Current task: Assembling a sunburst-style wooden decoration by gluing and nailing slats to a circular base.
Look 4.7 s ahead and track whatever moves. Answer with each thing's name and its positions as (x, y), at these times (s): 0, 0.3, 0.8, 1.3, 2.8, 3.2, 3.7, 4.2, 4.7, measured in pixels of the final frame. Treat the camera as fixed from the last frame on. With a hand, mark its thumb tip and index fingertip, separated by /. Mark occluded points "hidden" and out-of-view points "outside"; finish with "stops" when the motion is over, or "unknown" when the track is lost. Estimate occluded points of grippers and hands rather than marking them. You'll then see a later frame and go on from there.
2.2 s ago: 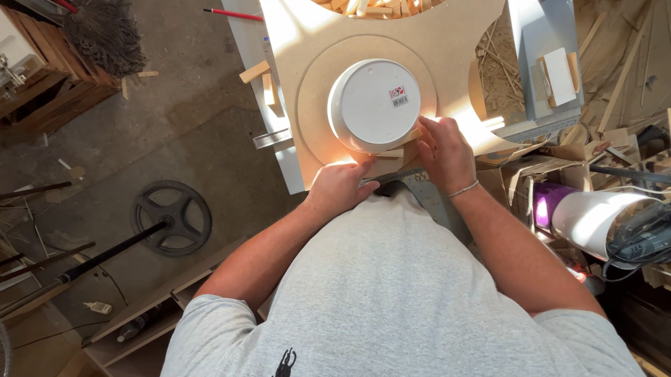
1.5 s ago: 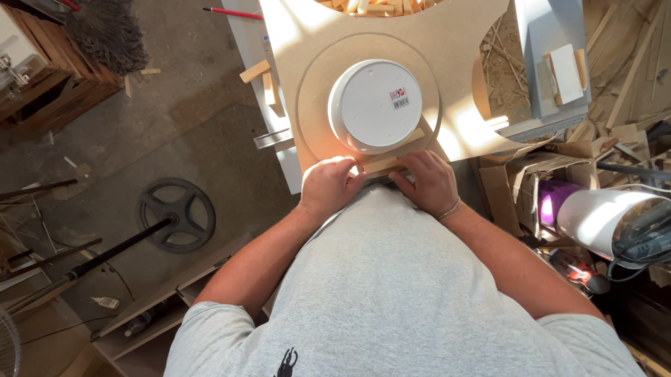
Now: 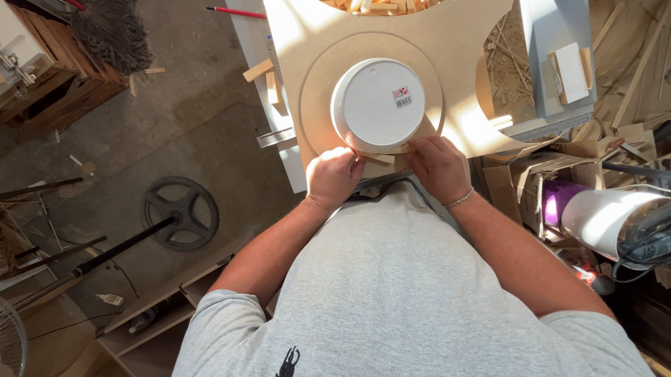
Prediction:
short wooden slat: (375, 158) (377, 159) (381, 158) (382, 160) (382, 164) (382, 166) (385, 166) stops
short wooden slat: (399, 150) (398, 153) (396, 155) (393, 158) (389, 159) (387, 162) (388, 163) stops
left hand: (360, 161)/(349, 168) (362, 161)/(349, 168) (378, 179)/(380, 170) (378, 182)/(381, 168) (376, 181)/(380, 163) (375, 182)/(378, 164) (385, 179)/(382, 160) stops
right hand: (410, 154)/(412, 145) (408, 161)/(410, 146) (410, 164)/(411, 151) (408, 169)/(409, 158) (400, 170)/(402, 155) (400, 173)/(399, 161) stops

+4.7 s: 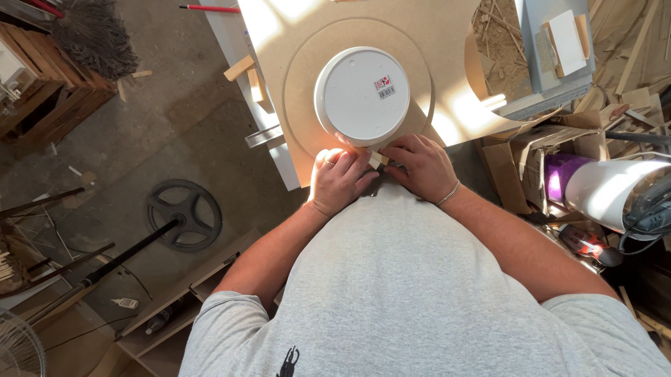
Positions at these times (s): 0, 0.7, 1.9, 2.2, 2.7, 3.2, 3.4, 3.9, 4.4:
short wooden slat: hidden hidden hidden (450, 62) (383, 150) (390, 154) (388, 153) (383, 154) (379, 152)

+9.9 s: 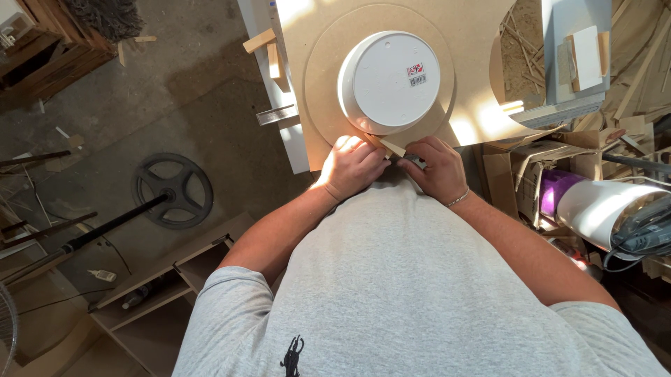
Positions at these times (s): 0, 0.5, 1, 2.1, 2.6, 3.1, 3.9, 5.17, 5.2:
short wooden slat: (385, 152) (388, 153) (396, 146) (401, 142) (399, 142) (397, 140) (396, 140) (426, 128) (427, 126)
short wooden slat: (391, 147) (394, 145) (398, 141) (404, 136) (403, 135) (405, 136) (405, 135) (434, 118) (436, 115)
left hand: (387, 160)/(384, 153) (388, 161)/(384, 153) (391, 156)/(391, 144) (385, 152)/(390, 140) (384, 152)/(389, 140) (384, 151)/(385, 140) (384, 153)/(383, 140) (376, 150)/(374, 143) (374, 150)/(371, 143)
right hand: (400, 159)/(409, 153) (402, 149)/(410, 140) (401, 153)/(408, 138) (415, 151)/(413, 131) (414, 145)/(411, 131) (408, 146)/(410, 130) (406, 146)/(411, 129) (445, 127)/(451, 121) (446, 123)/(452, 118)

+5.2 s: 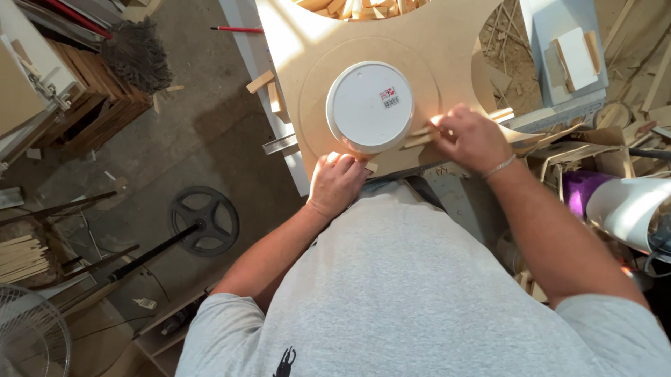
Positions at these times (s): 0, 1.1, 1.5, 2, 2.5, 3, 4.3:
short wooden slat: (370, 167) (351, 160) (362, 169) (363, 166) (367, 169) (367, 169) (360, 165)
short wooden slat: (417, 141) (409, 152) (384, 164) (374, 169) (380, 167) stops
short wooden slat: (423, 131) (426, 108) stops
left hand: (366, 169)/(363, 163) (349, 165)/(345, 161) (361, 169)/(358, 168) (364, 166)/(363, 167) (365, 166)/(364, 167) (366, 165)/(364, 166) (364, 177)/(351, 173)
right hand: (434, 137)/(440, 132) (424, 153)/(431, 154) (379, 176)/(391, 169) (377, 184)/(379, 167) (383, 180)/(382, 166) (381, 181)/(381, 166) (395, 175)/(393, 169)

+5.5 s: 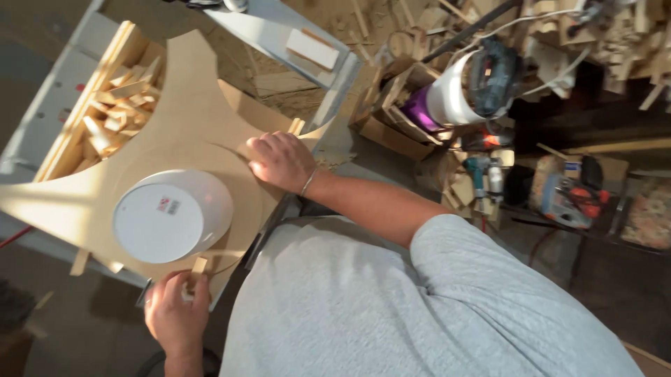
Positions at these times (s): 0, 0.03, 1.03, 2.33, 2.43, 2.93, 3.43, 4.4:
white plastic bucket: (171, 216) (171, 216) (159, 203) (179, 68) (184, 67) stops
short wooden slat: (198, 269) (195, 271) (94, 249) hidden hidden hidden hidden hidden
left hand: (197, 278)/(192, 281) (195, 279)/(190, 281) (94, 252)/(104, 247) (195, 251)/(181, 245) (192, 249)/(166, 242) (228, 204)/(205, 180) (229, 238)/(219, 211) (207, 214)/(179, 212)
right hand: (254, 164)/(254, 145) (254, 163)/(252, 145) (200, 153)/(185, 149) (230, 124)/(223, 89) (242, 139)/(242, 103) (288, 229)/(284, 219) (311, 231)/(310, 225) (491, 127)/(495, 129)

